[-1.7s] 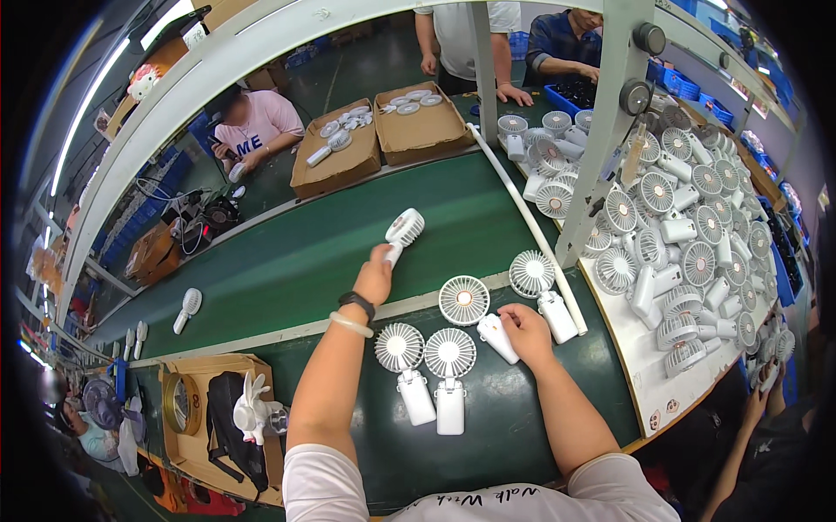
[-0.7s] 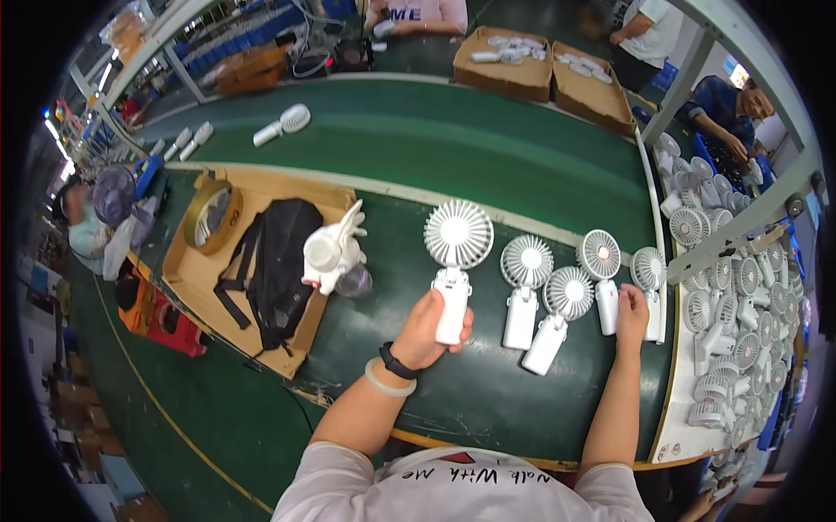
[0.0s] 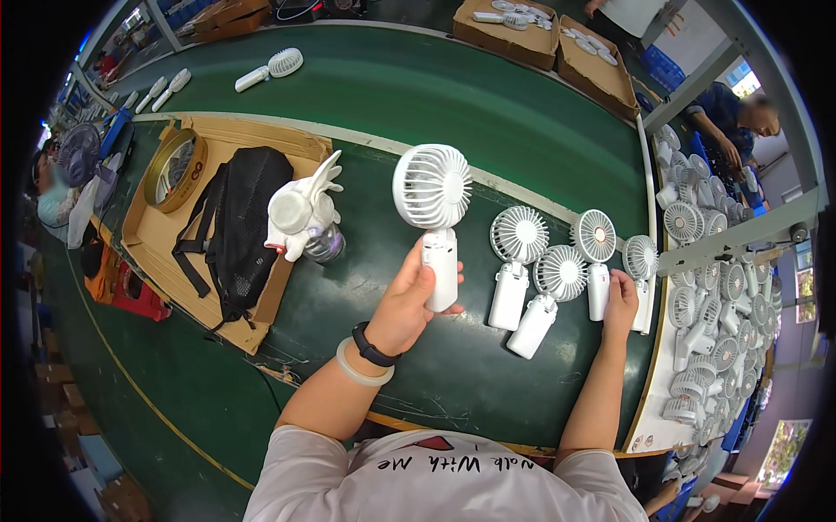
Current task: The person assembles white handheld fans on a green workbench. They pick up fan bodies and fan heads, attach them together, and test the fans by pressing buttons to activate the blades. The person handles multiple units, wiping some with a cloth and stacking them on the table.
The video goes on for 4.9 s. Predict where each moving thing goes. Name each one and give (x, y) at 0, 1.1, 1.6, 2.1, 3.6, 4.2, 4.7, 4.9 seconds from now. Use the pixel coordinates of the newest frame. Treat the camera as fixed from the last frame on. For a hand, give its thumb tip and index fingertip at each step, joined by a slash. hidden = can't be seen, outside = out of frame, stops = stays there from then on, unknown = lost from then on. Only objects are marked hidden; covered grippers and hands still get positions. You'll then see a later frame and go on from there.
white handheld fan: (436, 224) (499, 280) (489, 258) (523, 244) (546, 238) (642, 277) (696, 274) (695, 284)
left hand: (429, 263)/(438, 238) (450, 329)/(486, 289) (476, 328)/(470, 263) (479, 347)/(473, 267) (466, 328)/(474, 298) (459, 320)/(465, 295) (457, 317)/(463, 292) (464, 319)/(473, 294)
right hand: (615, 277)/(615, 269) (486, 286)/(426, 286) (493, 291)/(478, 262) (516, 272)/(512, 244) (534, 262)/(535, 235) (627, 289)/(631, 275) (695, 286)/(697, 281) (691, 290)/(700, 287)

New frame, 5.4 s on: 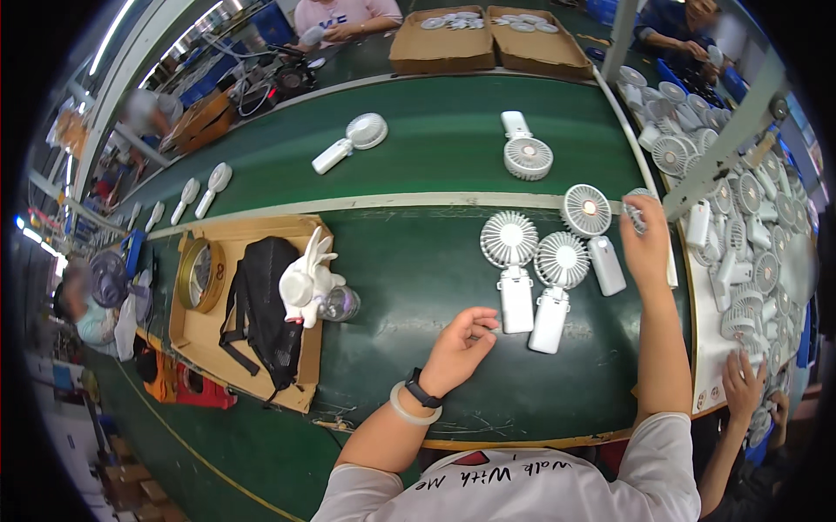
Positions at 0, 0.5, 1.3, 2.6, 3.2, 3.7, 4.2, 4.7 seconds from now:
white handheld fan: (524, 147) (536, 147) (483, 302) (436, 281) (446, 269) (456, 275) (451, 275) (449, 274)
left hand: (492, 339)/(493, 313) (519, 372)/(539, 335) (470, 323)/(459, 289) (434, 317)/(468, 300) (435, 315)/(455, 281) (422, 310)/(459, 292) (427, 311)/(459, 289) (429, 306)/(460, 283)
right hand: (627, 218)/(628, 201) (540, 175)/(553, 139) (531, 313)/(506, 249) (494, 285)/(451, 301) (490, 280)/(485, 261) (484, 291)/(478, 261) (491, 307)/(481, 268) (496, 304)/(484, 269)

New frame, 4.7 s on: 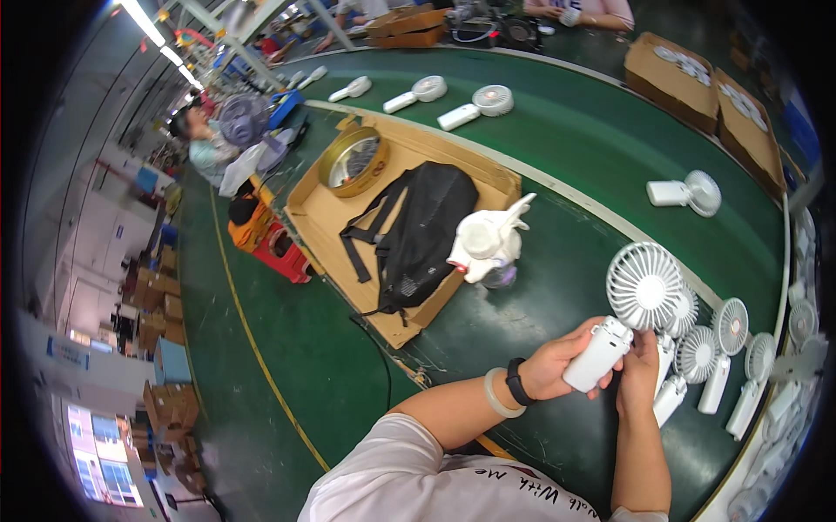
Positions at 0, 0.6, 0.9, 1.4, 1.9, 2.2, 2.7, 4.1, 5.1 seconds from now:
white handheld fan: (627, 313) (630, 305) (622, 302) (605, 288) (609, 305) (606, 297) (602, 301) (611, 301) (640, 259)
white handheld fan: (687, 193) (687, 193) (687, 193) (687, 193) (687, 193) (687, 193) (687, 193) (761, 264) (788, 292)
white handheld fan: (671, 329) (671, 329) (671, 329) (671, 329) (671, 329) (667, 331) (655, 326) (650, 337) (650, 337)
left hand: (585, 326)/(616, 321) (593, 327)/(618, 313) (578, 314)/(609, 319) (565, 312)/(601, 316) (579, 323)/(612, 330) (577, 318)/(610, 322) (590, 332)/(603, 314) (597, 341)/(597, 294) (647, 294)/(644, 257)
right hand: (620, 355)/(629, 317) (620, 340)/(629, 318) (607, 357)/(610, 332) (586, 364)/(591, 344) (617, 402)/(622, 383) (624, 370)/(641, 349) (622, 377)/(627, 355) (754, 272)/(754, 249) (769, 322)/(772, 280)

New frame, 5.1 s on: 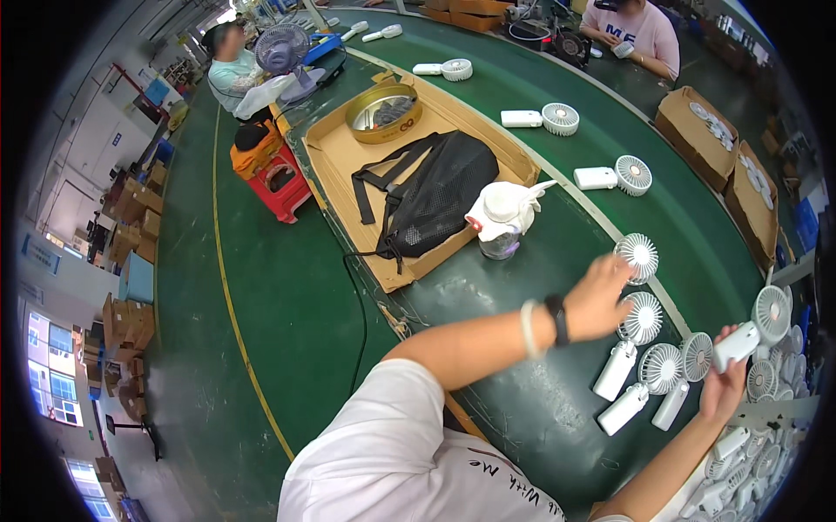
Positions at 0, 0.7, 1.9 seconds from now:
white handheld fan: (756, 329) (667, 332) (670, 326)
left hand: (627, 302)/(632, 269) (576, 521)/outside (617, 419)/(629, 395)
right hand: (731, 360)/(741, 328) (648, 349)/(655, 324) (648, 345)/(652, 324)

